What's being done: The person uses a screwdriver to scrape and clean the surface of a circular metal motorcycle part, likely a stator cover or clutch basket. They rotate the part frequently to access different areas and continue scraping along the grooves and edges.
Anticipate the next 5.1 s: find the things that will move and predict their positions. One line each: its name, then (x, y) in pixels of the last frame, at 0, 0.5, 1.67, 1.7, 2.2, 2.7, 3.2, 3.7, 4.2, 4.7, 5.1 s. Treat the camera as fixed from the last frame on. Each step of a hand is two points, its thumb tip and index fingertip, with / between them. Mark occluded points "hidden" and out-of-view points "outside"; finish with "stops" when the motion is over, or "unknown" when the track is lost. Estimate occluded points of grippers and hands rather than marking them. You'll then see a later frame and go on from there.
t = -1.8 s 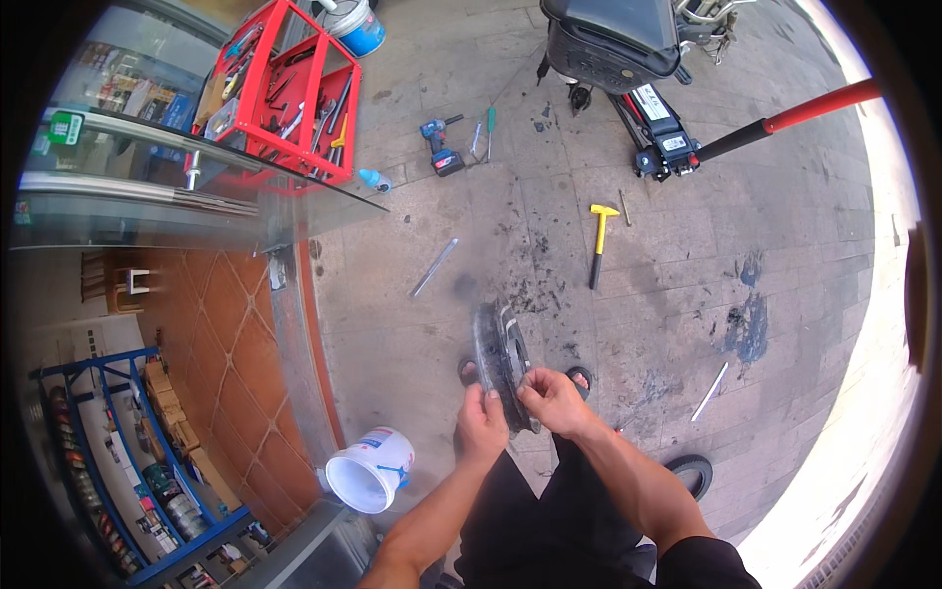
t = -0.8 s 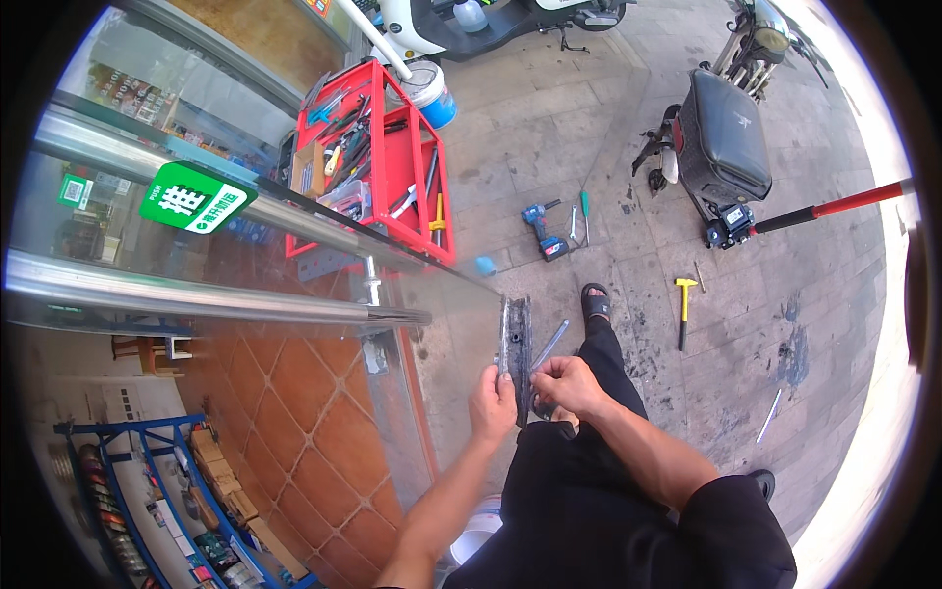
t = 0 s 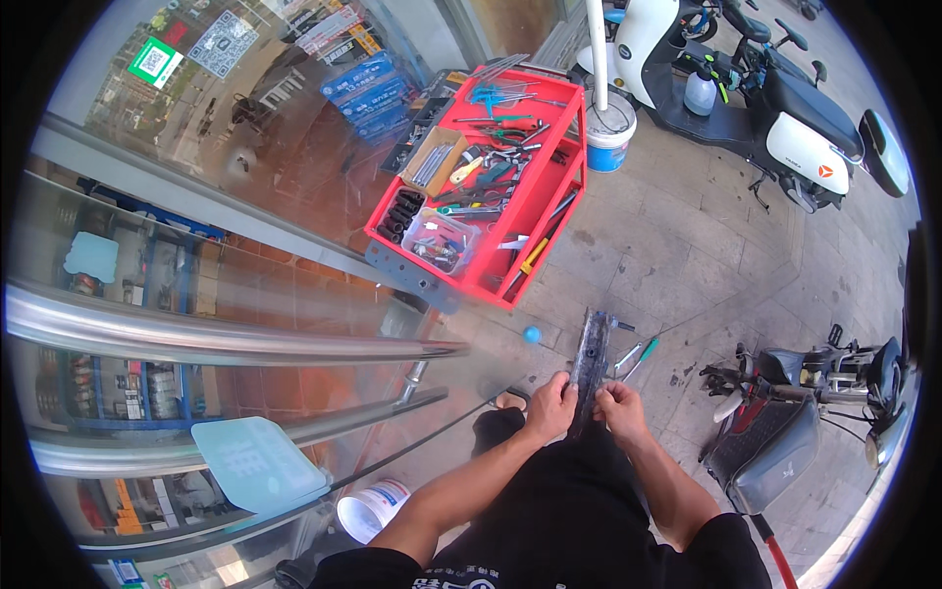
metal wheel rim: (589, 368) (570, 351) (568, 343) (569, 343) (567, 340) (566, 341) (566, 341) (567, 344) stops
left hand: (574, 385)/(569, 383) (571, 371)/(564, 368) (567, 367)/(561, 365) (568, 367)/(561, 366) (567, 362)/(560, 362) (568, 364)/(562, 364) (568, 366)/(561, 364) (570, 366)/(563, 366) (568, 368)/(562, 367) stops
right hand: (597, 388)/(596, 394) (590, 369)/(595, 373) (592, 365)/(592, 369) (594, 365)/(593, 369) (592, 361)/(589, 362) (587, 358)/(592, 363) (589, 355)/(590, 365) (588, 356)/(592, 364) stops

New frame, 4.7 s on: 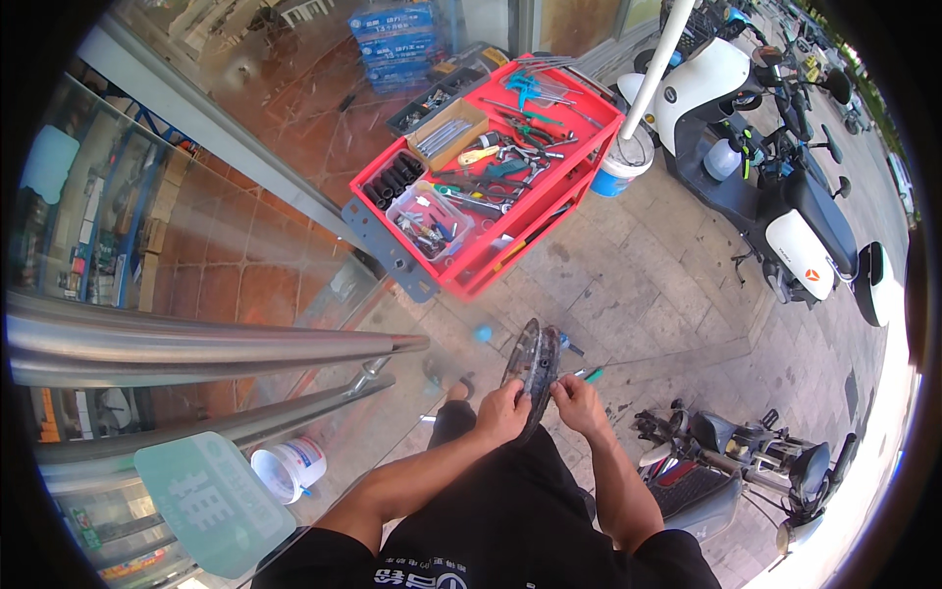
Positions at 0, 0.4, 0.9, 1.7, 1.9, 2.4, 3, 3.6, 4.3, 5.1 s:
metal wheel rim: (533, 368) (533, 371) (532, 371) (520, 370) (519, 370) (512, 370) (507, 387) (511, 389) (471, 437) (434, 524)
black-handled screwdriver: hidden hidden hidden hidden hidden (498, 183) (498, 186) (527, 188) (509, 537) (374, 571)
left hand: (529, 395)/(523, 391) (529, 396)/(522, 392) (531, 395)/(523, 392) (518, 392)/(512, 389) (517, 393)/(510, 393) (507, 395)/(500, 393) (502, 413)/(496, 409) (500, 413)/(494, 410) (444, 431)/(444, 425) (427, 516)/(428, 512)
right hand: (554, 383)/(559, 394) (555, 382)/(553, 396) (556, 375)/(557, 387) (550, 374)/(547, 378) (543, 375)/(545, 385) (555, 318)/(554, 319) (486, 211)/(487, 206) (538, 216)/(546, 203) (499, 530)/(492, 535) (364, 568)/(361, 566)

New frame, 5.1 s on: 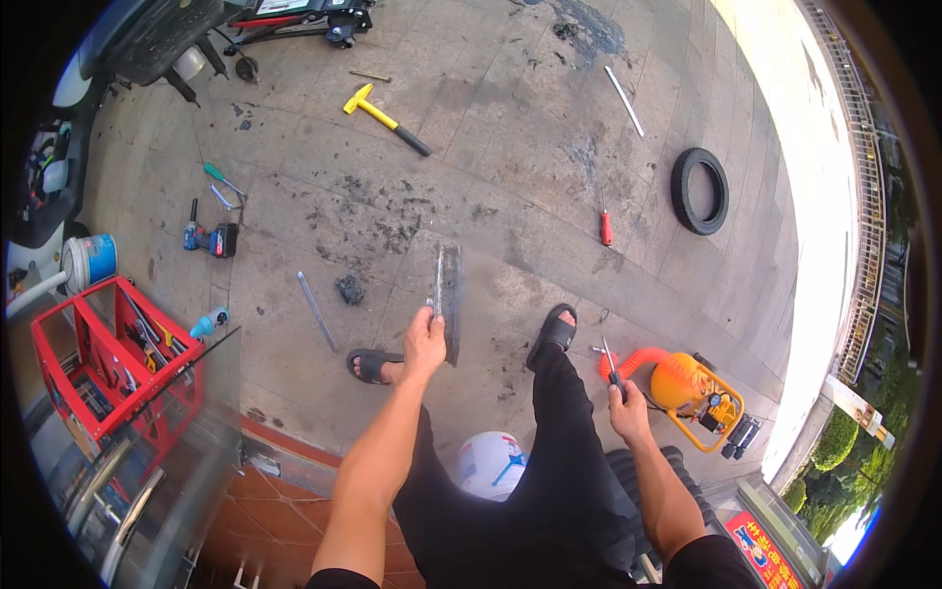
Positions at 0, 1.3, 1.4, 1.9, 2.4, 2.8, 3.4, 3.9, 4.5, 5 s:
metal wheel rim: (446, 302) (595, 228) (595, 228) (595, 228) (595, 228) (595, 228) (595, 228) (595, 228) (562, 224) (559, 225)
black-handled screwdriver: (612, 371) (609, 276) (601, 283) (609, 257) (602, 251) (608, 252) (617, 253) (604, 254) (593, 246) (590, 236)
left hand: (438, 318)/(435, 317) (588, 280)/(586, 274) (584, 288)/(579, 283) (556, 256)/(553, 266) (584, 229)/(588, 230) (590, 228)/(593, 229) (604, 241)/(601, 229) (589, 236)/(584, 225) (565, 237)/(556, 211) (555, 237)/(553, 216)
right hand: (610, 388)/(613, 389) (612, 286)/(618, 282) (606, 296)/(612, 284) (606, 270)/(605, 252) (593, 265)/(594, 248) (600, 265)/(602, 248) (603, 263)/(609, 245) (596, 262)/(595, 244) (587, 256)/(590, 237) (580, 241)/(582, 221)

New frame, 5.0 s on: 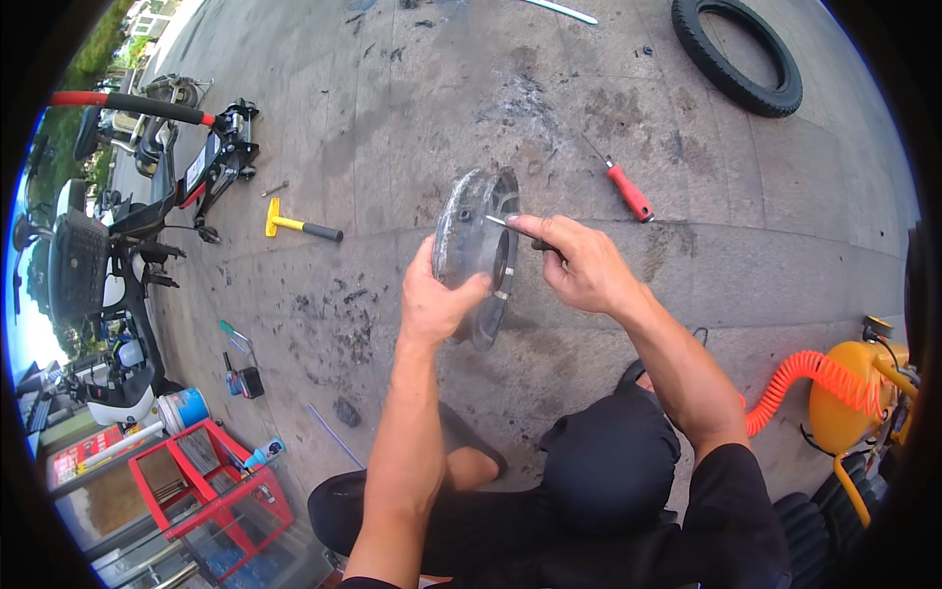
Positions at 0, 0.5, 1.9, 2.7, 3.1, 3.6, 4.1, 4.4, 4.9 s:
metal wheel rim: (478, 250) (476, 248) (504, 256) (497, 261) (524, 272) (522, 269) (488, 287) stops
black-handled screwdriver: (539, 240) (522, 256) (576, 315) (573, 322) (589, 281) (586, 275) (546, 331) (537, 285) (536, 274)
left hand: (487, 274)/(468, 240) (486, 278)/(469, 244) (540, 288)/(508, 273) (534, 294)/(504, 279) (542, 302)/(529, 289) (513, 295)/(520, 289) (463, 291)/(477, 292) (453, 287)/(476, 290) (447, 283)/(473, 286)
right hand: (546, 254)/(516, 219) (518, 259)/(496, 231) (584, 341)/(557, 297) (575, 342)/(550, 302) (557, 286)/(563, 278) (563, 276)/(575, 280) (550, 339)/(523, 311) (532, 287)/(515, 270) (521, 284)/(502, 268)

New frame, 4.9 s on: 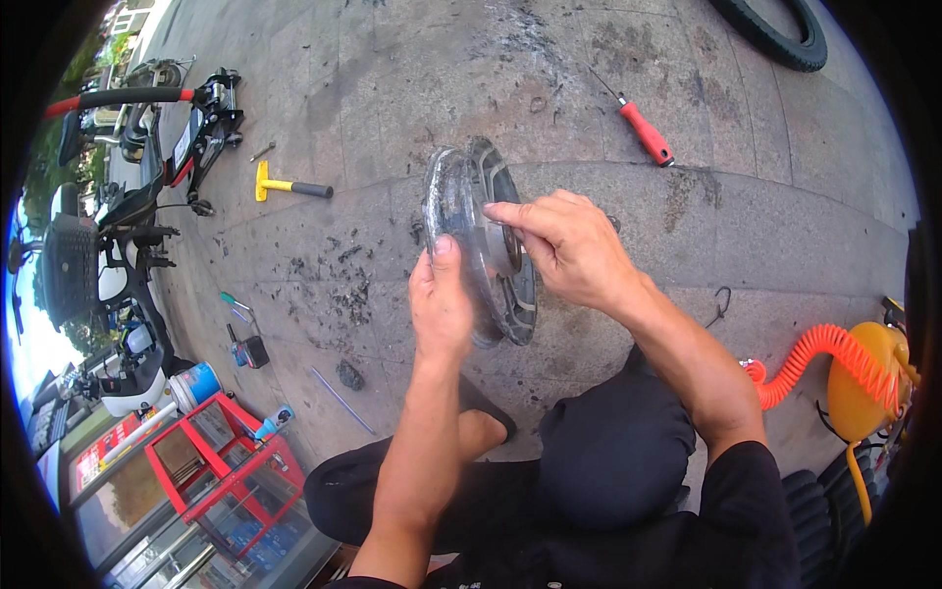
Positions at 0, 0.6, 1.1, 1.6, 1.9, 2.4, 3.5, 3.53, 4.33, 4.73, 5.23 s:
metal wheel rim: (480, 240) (478, 241) (476, 239) (479, 241) (483, 254) (477, 258) (469, 252) (469, 252) (466, 257) (469, 262) (467, 266)
black-handled screwdriver: (542, 222) (540, 234) (553, 226) (559, 219) (557, 215) (545, 233) (524, 250) (524, 248) (531, 259) (535, 233) (529, 241)
left hand: (437, 235)/(470, 237) (437, 241)/(467, 241) (434, 238)/(466, 242) (440, 246)/(470, 246) (448, 271)/(438, 254) (484, 273)/(428, 218) (475, 272)/(424, 213) (476, 273)/(425, 215) (475, 283)/(424, 227) (474, 285)/(422, 227) (466, 292)/(417, 230)
right hand: (525, 234)/(502, 215) (503, 258)/(483, 241) (502, 255)/(489, 240) (507, 245)/(498, 229) (514, 223)/(503, 209) (498, 246)/(491, 233) (487, 259)/(479, 244) (487, 257)/(479, 243) (481, 283)/(482, 272) (483, 272)/(484, 263) (480, 247)/(479, 240)

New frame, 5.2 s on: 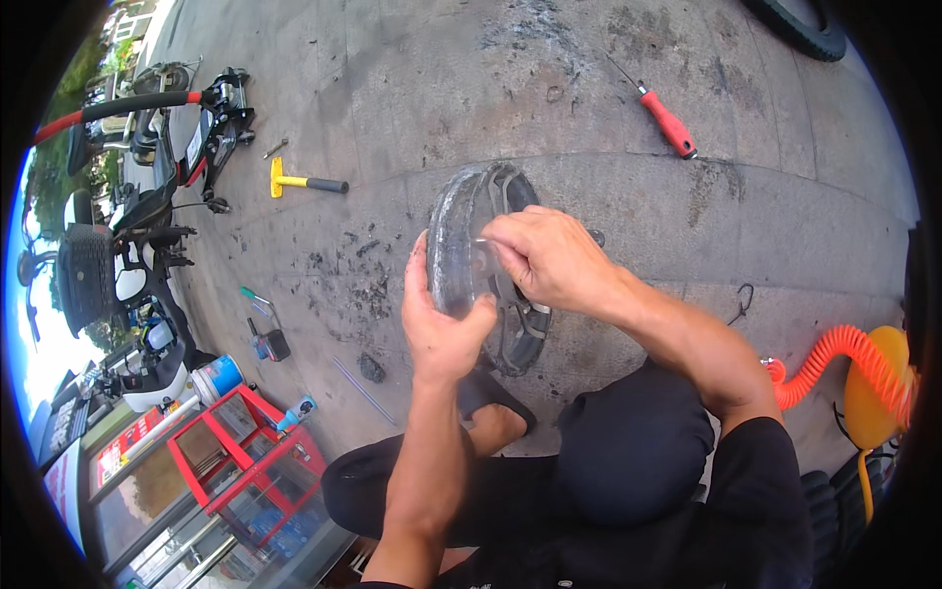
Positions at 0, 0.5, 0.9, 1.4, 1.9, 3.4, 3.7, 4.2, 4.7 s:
metal wheel rim: (484, 265) (484, 265) (487, 270) (487, 267) (497, 286) (504, 267) stops
black-handled screwdriver: (548, 240) (543, 254) (541, 229) (559, 267) (559, 259) (577, 253) (615, 234) (617, 215) (587, 267)
left hand: (484, 292)/(434, 229) (489, 300)/(437, 238) (489, 302)/(439, 240) (487, 300)/(435, 239) (515, 308)/(472, 265) (524, 302)/(480, 272) (529, 314)/(488, 281) (532, 312)/(493, 284) (525, 303)/(490, 266)
right hand: (498, 247)/(497, 239) (493, 250)/(495, 244) (491, 242)/(498, 238) (501, 291)/(511, 282) (505, 273)/(516, 267) (519, 260)/(529, 256) (553, 264)/(559, 252) (556, 259)/(562, 243) (531, 279)/(536, 267)

